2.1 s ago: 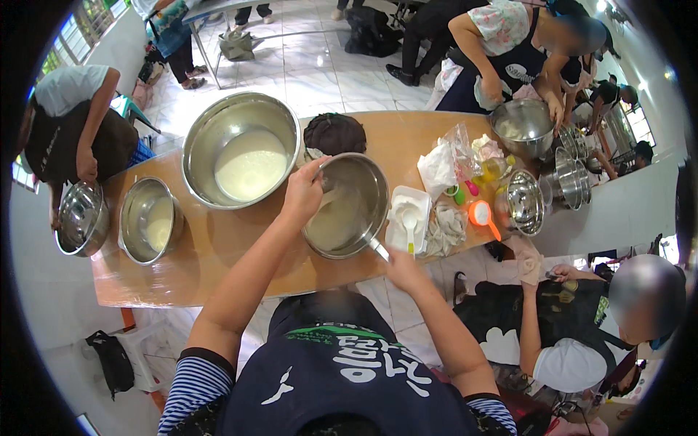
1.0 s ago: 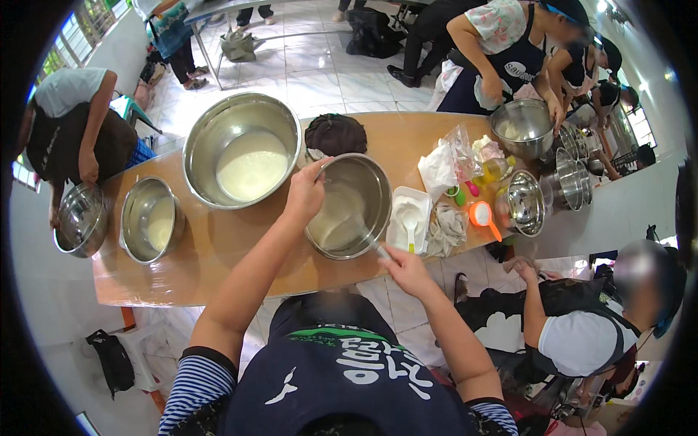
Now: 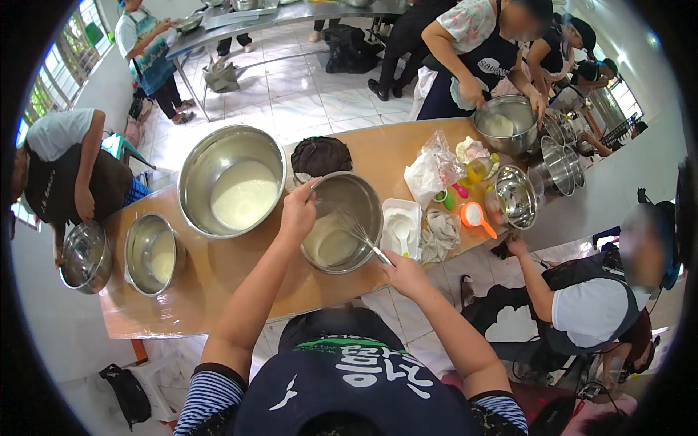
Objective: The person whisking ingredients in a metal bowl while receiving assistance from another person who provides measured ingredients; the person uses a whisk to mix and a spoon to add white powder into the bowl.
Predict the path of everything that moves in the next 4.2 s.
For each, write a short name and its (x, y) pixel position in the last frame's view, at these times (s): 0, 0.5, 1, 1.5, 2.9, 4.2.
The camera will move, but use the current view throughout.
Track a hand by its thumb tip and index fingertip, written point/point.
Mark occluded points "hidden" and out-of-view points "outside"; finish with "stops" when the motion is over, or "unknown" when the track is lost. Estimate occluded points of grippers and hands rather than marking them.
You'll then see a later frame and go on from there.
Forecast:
metal wire whisk: (365, 240) (369, 252) (357, 261) (343, 265) (362, 241) (359, 249)

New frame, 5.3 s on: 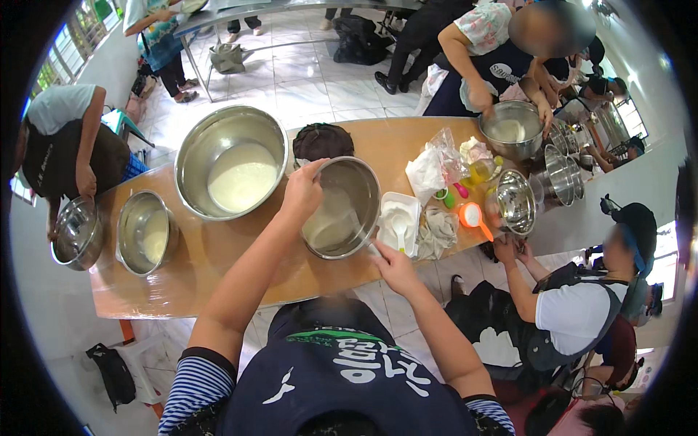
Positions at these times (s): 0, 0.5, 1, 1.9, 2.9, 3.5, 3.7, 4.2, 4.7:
metal wire whisk: (360, 234) (355, 226) (358, 233) (351, 240) (359, 221) (335, 246) (344, 239) (342, 245) (339, 248)
right hand: (369, 258)/(369, 241) (365, 264)/(363, 249) (363, 265)/(362, 250) (366, 267)/(363, 252) (368, 261)/(368, 246) (363, 264)/(361, 249) (361, 265)/(359, 251) (361, 275)/(362, 260) (375, 264)/(370, 248)

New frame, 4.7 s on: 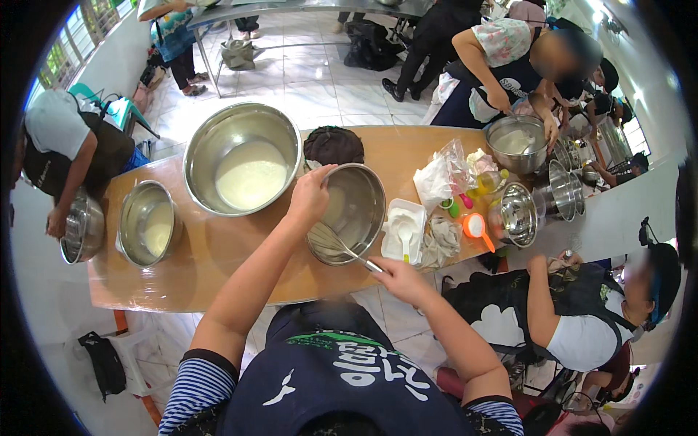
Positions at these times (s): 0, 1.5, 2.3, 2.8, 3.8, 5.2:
metal wire whisk: (347, 251) (377, 232) (346, 249) (355, 244) (344, 246) (364, 245)
left hand: (326, 179)/(334, 165) (328, 178)/(338, 163) (328, 179)/(337, 166) (328, 178)/(338, 163) (317, 179)/(323, 164) (301, 202)/(301, 193)
right hand: (382, 268)/(377, 253) (378, 264)/(377, 250) (381, 269)/(378, 258) (380, 265)/(378, 254) (366, 280)/(360, 267) (419, 264)/(417, 263)

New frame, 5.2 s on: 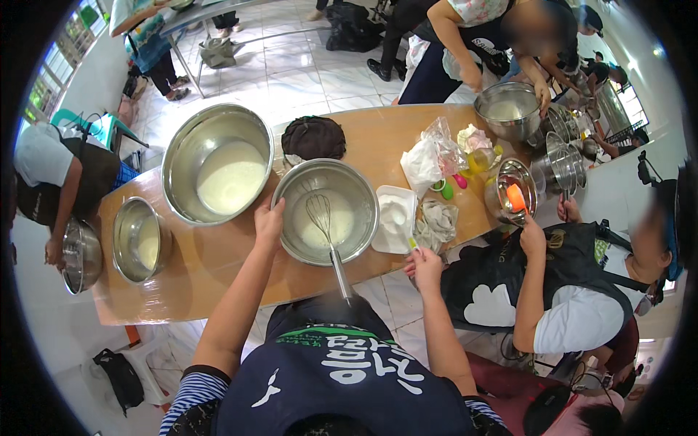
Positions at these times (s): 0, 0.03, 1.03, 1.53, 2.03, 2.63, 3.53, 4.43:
metal wire whisk: (330, 244) (330, 244) (330, 244) (330, 244) (330, 244) (330, 244) (356, 230) (335, 247)
white measuring spoon with green-accented handle: (406, 230) (409, 226) (404, 229) (406, 227) (366, 201) (370, 214) (405, 226) (405, 226)
left hand: (283, 199)/(283, 190) (283, 199)/(283, 190) (279, 197)/(279, 188) (281, 199)/(276, 191) (292, 195)/(292, 182) (290, 192)/(292, 181) (291, 182)/(292, 170) (302, 173)/(306, 164)
right hand: (413, 251)/(411, 250) (416, 247)/(413, 247) (415, 242)/(413, 245) (422, 245)/(419, 250) (390, 222)/(385, 226) (397, 235)/(394, 229) (381, 250)/(377, 232) (363, 259)/(360, 245)

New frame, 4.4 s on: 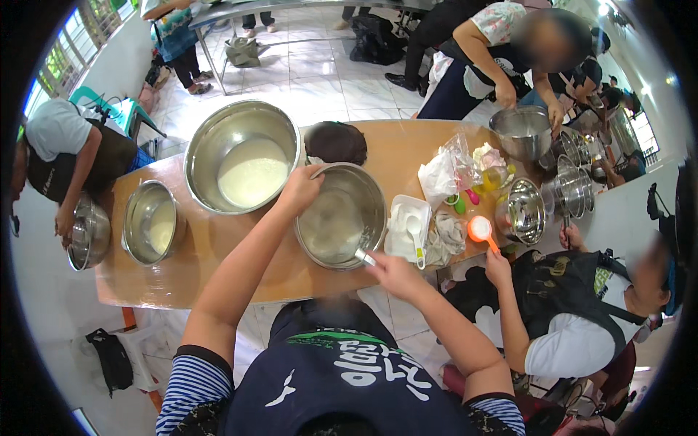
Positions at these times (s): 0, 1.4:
metal wire whisk: (351, 247) (368, 236)

